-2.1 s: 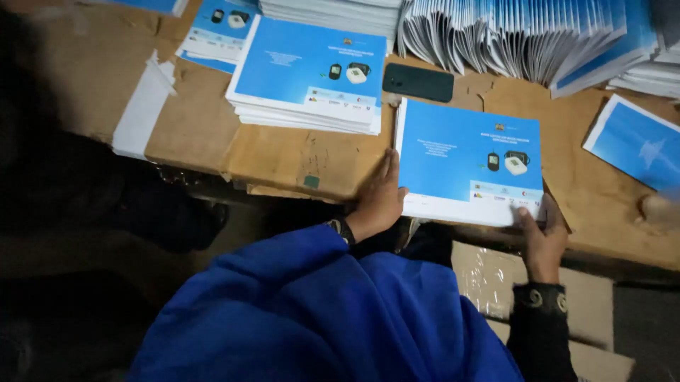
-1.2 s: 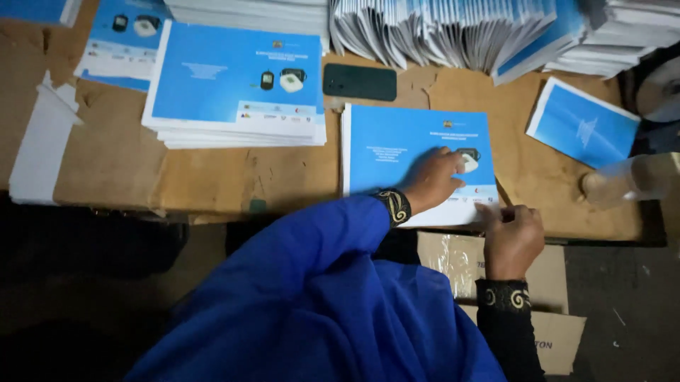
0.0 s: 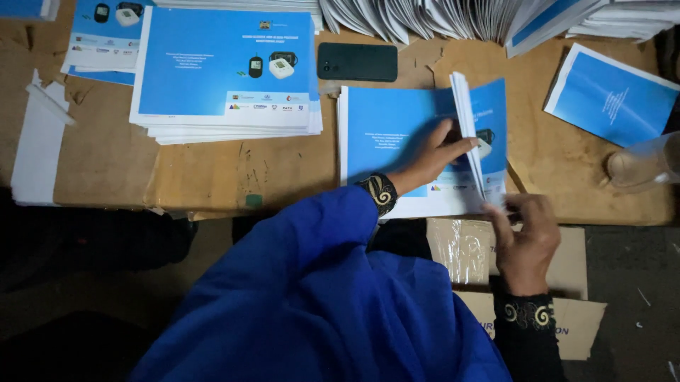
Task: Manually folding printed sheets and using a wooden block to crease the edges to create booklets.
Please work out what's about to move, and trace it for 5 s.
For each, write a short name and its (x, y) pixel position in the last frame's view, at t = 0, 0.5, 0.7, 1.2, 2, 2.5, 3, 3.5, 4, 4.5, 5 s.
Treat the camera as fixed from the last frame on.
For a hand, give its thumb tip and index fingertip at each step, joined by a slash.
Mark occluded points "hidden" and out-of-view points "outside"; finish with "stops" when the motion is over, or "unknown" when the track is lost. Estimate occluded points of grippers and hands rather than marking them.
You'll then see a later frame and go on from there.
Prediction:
blue printed sheet set (booklet): (414, 146) (449, 158) (474, 160) (472, 155) (416, 134) (389, 198) (390, 231) (384, 249) (402, 231) (407, 183) (393, 157)
left hand: (475, 140)/(470, 135) (400, 168)/(417, 162) (293, 162)/(370, 126) (361, 136)/(350, 99) (383, 192)/(378, 164) (346, 192)/(369, 169) (363, 261)/(356, 233) (345, 258)/(342, 259) (340, 208)/(331, 199) (355, 135)/(355, 133) (351, 115)/(349, 126)
right hand: (486, 205)/(503, 203) (525, 181)/(515, 164) (564, 153)/(589, 156) (513, 181)/(553, 165) (387, 217)/(404, 187) (418, 217)/(392, 201) (415, 219)/(420, 203) (389, 252)/(409, 217) (431, 218)/(448, 224) (432, 163)/(447, 129) (389, 178)/(403, 130)

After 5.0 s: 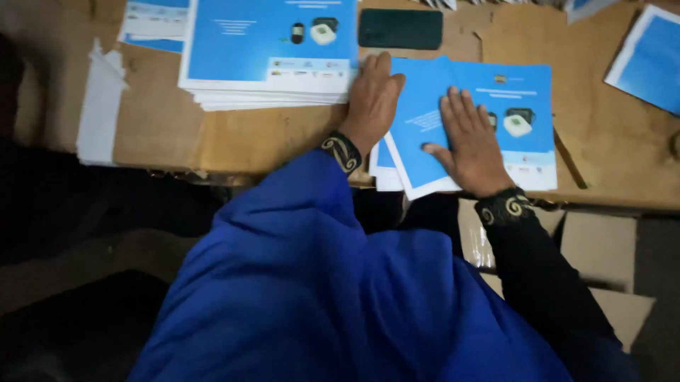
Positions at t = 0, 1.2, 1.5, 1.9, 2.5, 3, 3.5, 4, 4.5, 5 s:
blue printed sheet set (booklet): (430, 127) (429, 125) (430, 123) (431, 128) (428, 132) outside hidden hidden hidden hidden
blue printed sheet set (booklet): (499, 122) (499, 122) (499, 122) (499, 122) (499, 122) (499, 122) (499, 122) (464, 131) (465, 124) (479, 113)
wooden creasing block: (569, 158) (471, 129) (447, 47) (512, 177) (574, 150) stops
left hand: (388, 85)/(386, 95) (434, 155)/(423, 93) (437, 153)/(423, 91) (433, 156)/(421, 93) (431, 160)/(416, 96) (430, 154)/(433, 96) (432, 158)/(430, 97) (415, 122)/(395, 75) (505, 138)/(517, 118) (540, 133)/(519, 127)
right hand: (426, 148)/(442, 98) (485, 141)/(466, 124) (454, 58)/(449, 37) (527, 192)/(518, 172) (453, 165)/(482, 154) outside (638, 2)/outside (519, 202)/(541, 204) (526, 175)/(540, 187) (548, 167)/(556, 169)

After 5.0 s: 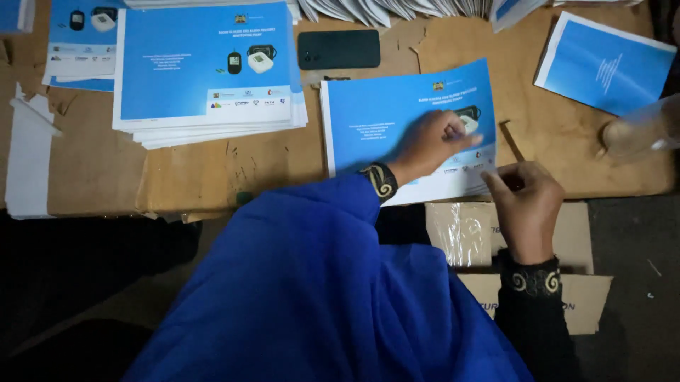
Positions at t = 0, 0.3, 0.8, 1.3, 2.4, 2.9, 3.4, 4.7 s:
blue printed sheet set (booklet): (409, 136) (401, 135) (402, 136) (401, 139) (423, 128) (352, 154) (357, 204) (331, 266)
left hand: (479, 140)/(460, 136) (477, 125)/(460, 128) (472, 128)/(459, 128) (463, 139)/(465, 137) (343, 139)/(342, 119) (361, 153)/(338, 127) (303, 172)/(301, 116) (348, 223)/(339, 219)
right hand: (489, 174)/(497, 174) (467, 185)/(474, 185) (465, 185)/(473, 185) (469, 170)/(457, 123) (462, 161)/(485, 138) (377, 217)/(359, 186) (436, 176)/(449, 161) (432, 200)/(446, 193)

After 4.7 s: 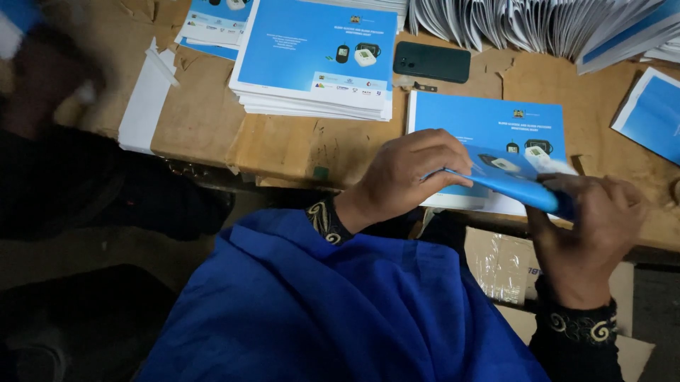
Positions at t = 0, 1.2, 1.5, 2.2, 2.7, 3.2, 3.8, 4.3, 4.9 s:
blue printed sheet set (booklet): (508, 178) (468, 150) (455, 151) (459, 153) (458, 151) (460, 150) (461, 156) (514, 119) outside
wooden creasing block: (579, 167) (579, 167) (579, 167) (579, 173) (499, 168) (480, 113) (581, 163) (587, 168) (597, 175)
left hand: (471, 180)/(467, 173) (435, 99)/(442, 88) (425, 107)/(421, 114) (456, 177)/(450, 120) (455, 175)/(450, 118) (455, 174)/(447, 116) (453, 175)/(446, 118) (459, 176)/(462, 113) (452, 173)/(460, 113)
right hand: (532, 189)/(552, 181) (481, 133)/(513, 102) (456, 164)/(473, 124) (591, 188)/(593, 194) (511, 178)/(502, 166) (490, 122)/(486, 106) (582, 169)/(589, 171) (540, 155)/(563, 145) outside

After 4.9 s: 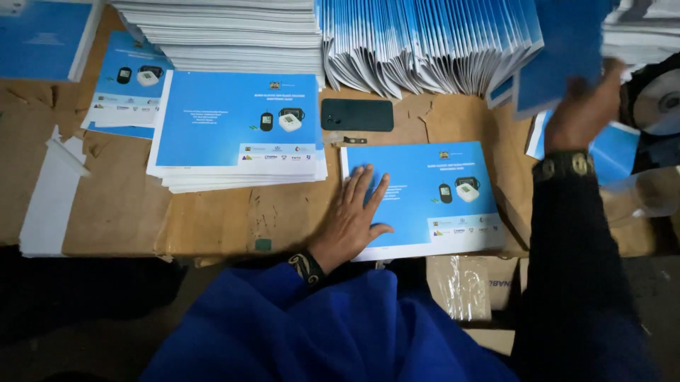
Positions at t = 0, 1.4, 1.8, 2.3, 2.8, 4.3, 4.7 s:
blue printed sheet set (booklet): (422, 199) (428, 204) (423, 206) (451, 218) (455, 203) (366, 337) (361, 349)
left hand: (394, 231)/(387, 177) (487, 187)/(465, 188) (476, 182)/(464, 185) (401, 197)/(414, 197) (372, 182)/(366, 155) (384, 284)/(382, 266) (359, 260)/(364, 279)
right hand: (583, 76)/(587, 61) (477, 253)/(486, 253) (490, 252)/(505, 245) (519, 208)/(518, 205) (493, 205)/(514, 197) (430, 262)/(437, 245) (414, 279)/(412, 244)

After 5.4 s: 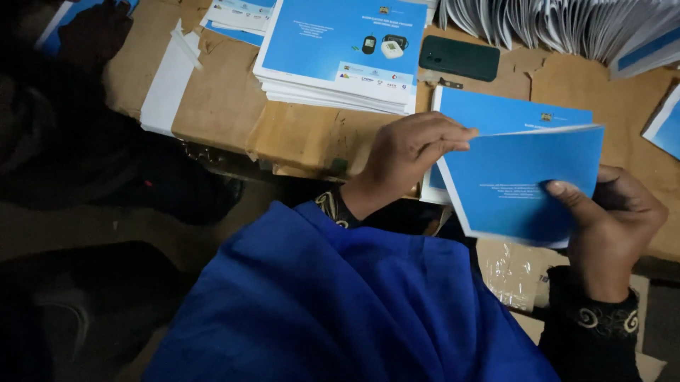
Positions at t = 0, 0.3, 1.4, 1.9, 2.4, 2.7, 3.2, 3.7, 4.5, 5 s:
blue printed sheet set (booklet): (521, 186) (508, 168) (483, 161) (477, 160) (484, 162) (473, 168) (485, 159) outside hidden hidden
wooden creasing block: hidden hidden (601, 199) (525, 178) (502, 96) (524, 192) (624, 192) stops
left hand: (457, 141)/(474, 132) (463, 114)/(469, 117) (480, 174)/(477, 122) (481, 176)/(474, 122) (482, 174)/(474, 120) (481, 177)/(473, 124) (478, 175)/(473, 123) (475, 180)/(491, 128) (474, 176)/(488, 126) (551, 174)/(565, 166)
right hand: (547, 181)/(567, 175) (536, 156)/(556, 138) (602, 194)/(611, 195) (536, 193)/(530, 177) (514, 102)/(511, 87) (549, 209)/(536, 194) (563, 193)/(587, 176) outside (622, 151)/(635, 139) (578, 220)/(590, 231)

